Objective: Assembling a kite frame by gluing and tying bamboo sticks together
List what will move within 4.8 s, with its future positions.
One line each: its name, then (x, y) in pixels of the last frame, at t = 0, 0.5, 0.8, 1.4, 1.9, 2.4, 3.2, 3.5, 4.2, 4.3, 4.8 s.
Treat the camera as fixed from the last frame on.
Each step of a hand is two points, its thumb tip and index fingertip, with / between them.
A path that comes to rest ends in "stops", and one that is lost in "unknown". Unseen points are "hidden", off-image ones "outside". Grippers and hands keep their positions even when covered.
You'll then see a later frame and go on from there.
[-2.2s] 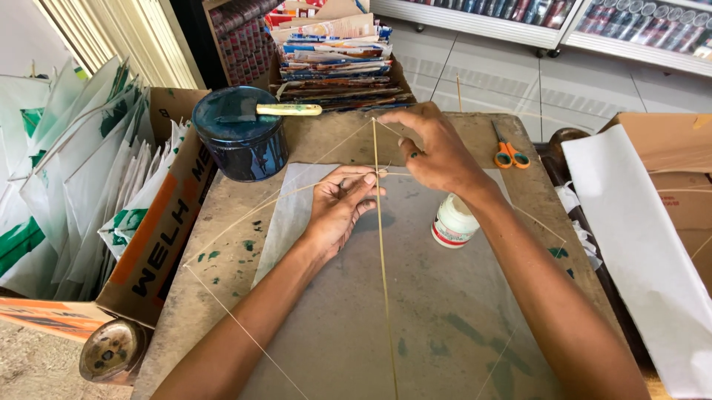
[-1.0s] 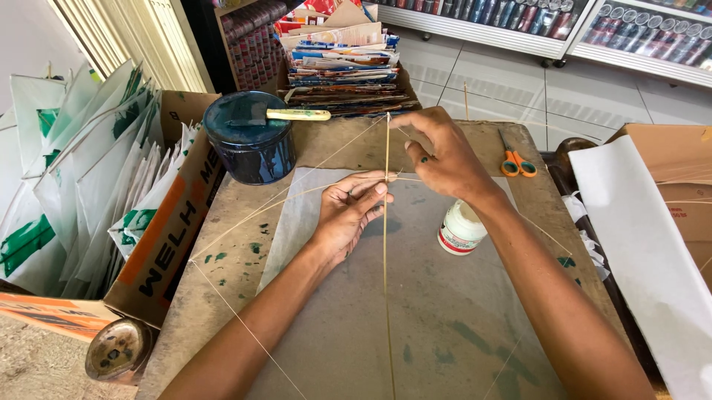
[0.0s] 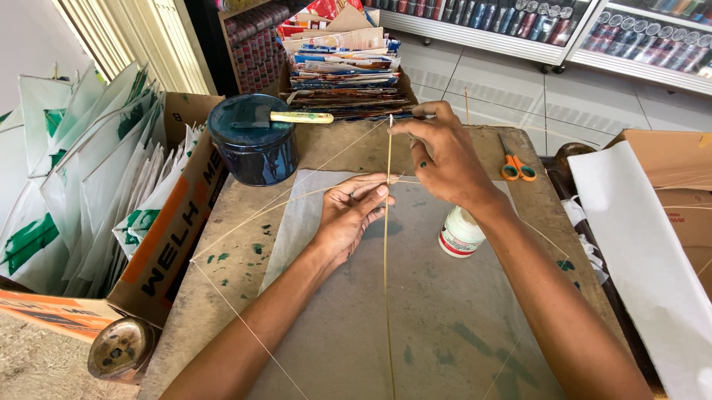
right hand: (420, 145)/(390, 126) (420, 150)/(394, 149) (420, 155)/(390, 155) (427, 154)/(395, 148) (415, 163)/(385, 164) (425, 163)/(383, 144) (418, 153)/(387, 125) (420, 146)/(393, 112) (422, 151)/(389, 135) (422, 153)/(390, 152) (421, 164)/(388, 165)

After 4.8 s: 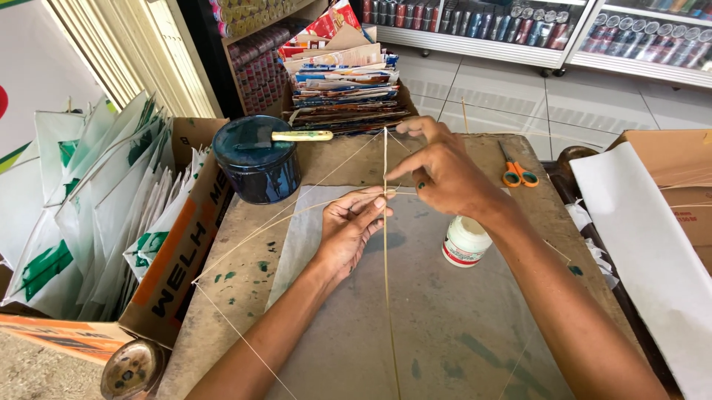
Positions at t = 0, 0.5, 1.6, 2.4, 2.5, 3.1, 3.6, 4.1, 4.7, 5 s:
right hand: (418, 176)/(386, 179) (422, 181)/(388, 182) (435, 189)/(387, 182) (435, 195)/(385, 190) (437, 195)/(388, 192) (443, 200)/(389, 196) (447, 180)/(389, 141) (445, 177)/(401, 116) (437, 191)/(395, 184) (426, 193)/(391, 177)

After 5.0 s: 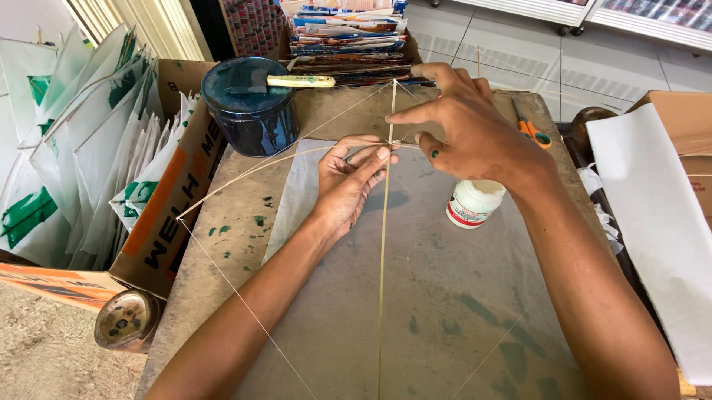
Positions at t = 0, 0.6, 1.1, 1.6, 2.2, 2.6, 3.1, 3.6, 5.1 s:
right hand: (434, 145)/(396, 126) (446, 143)/(395, 115) (445, 142)/(396, 124) (442, 127)/(410, 73) (434, 122)/(410, 88) (424, 127)/(403, 90) (428, 143)/(399, 122) (442, 124)/(406, 77) (445, 140)/(397, 117)

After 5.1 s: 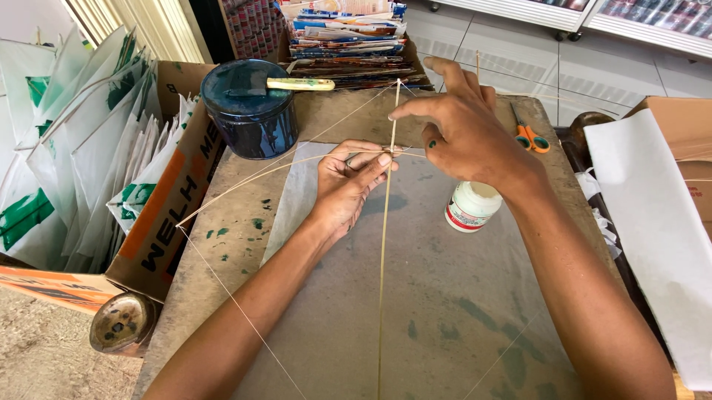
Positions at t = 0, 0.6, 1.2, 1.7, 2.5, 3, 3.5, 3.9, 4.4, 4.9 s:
right hand: (446, 145)/(398, 122) (444, 152)/(396, 143) (424, 152)/(398, 117) (424, 165)/(409, 125) (430, 163)/(402, 145) (433, 172)/(407, 159) (434, 173)/(407, 159) (432, 177)/(407, 169) (431, 181)/(399, 184) (426, 200)/(399, 205)

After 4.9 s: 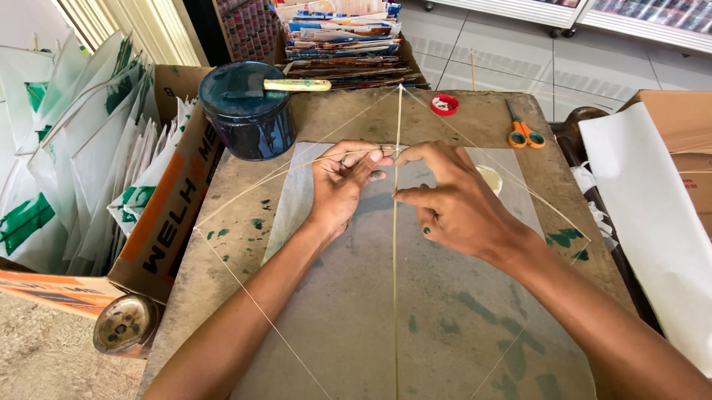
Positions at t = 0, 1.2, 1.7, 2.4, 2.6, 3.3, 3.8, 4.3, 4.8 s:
bamboo kite frame with string: (395, 211) (421, 211) stops
left hand: (380, 153)/(377, 146) (404, 150)/(402, 144) (403, 154)/(401, 146) stops
right hand: (424, 194)/(398, 200) (459, 206)/(477, 190) (453, 203)/(467, 190) (450, 202)/(463, 188) (445, 202)/(464, 191) (448, 208)/(473, 180) (461, 215)/(438, 192) (457, 212)/(427, 184) (454, 210)/(424, 174)

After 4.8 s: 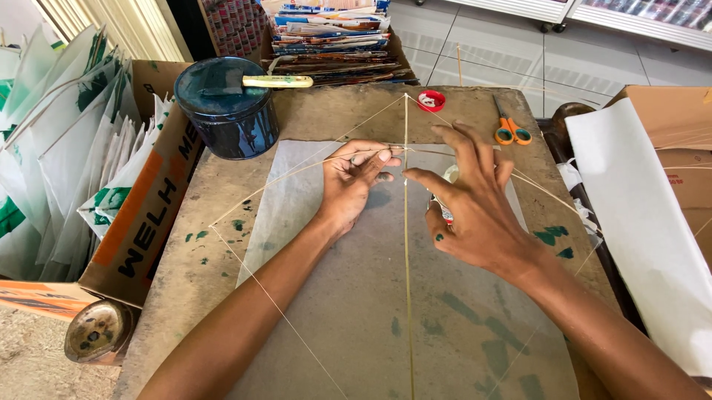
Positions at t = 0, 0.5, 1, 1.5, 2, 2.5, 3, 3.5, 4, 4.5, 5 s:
right hand: (440, 210)/(410, 173) (442, 212)/(405, 190) (441, 232)/(405, 220) (446, 236)/(401, 226) (445, 211)/(411, 178) (446, 229)/(401, 214) (450, 226)/(401, 216) (451, 210)/(462, 177) (435, 215)/(456, 187) (436, 217)/(455, 195) (437, 218)/(458, 185)

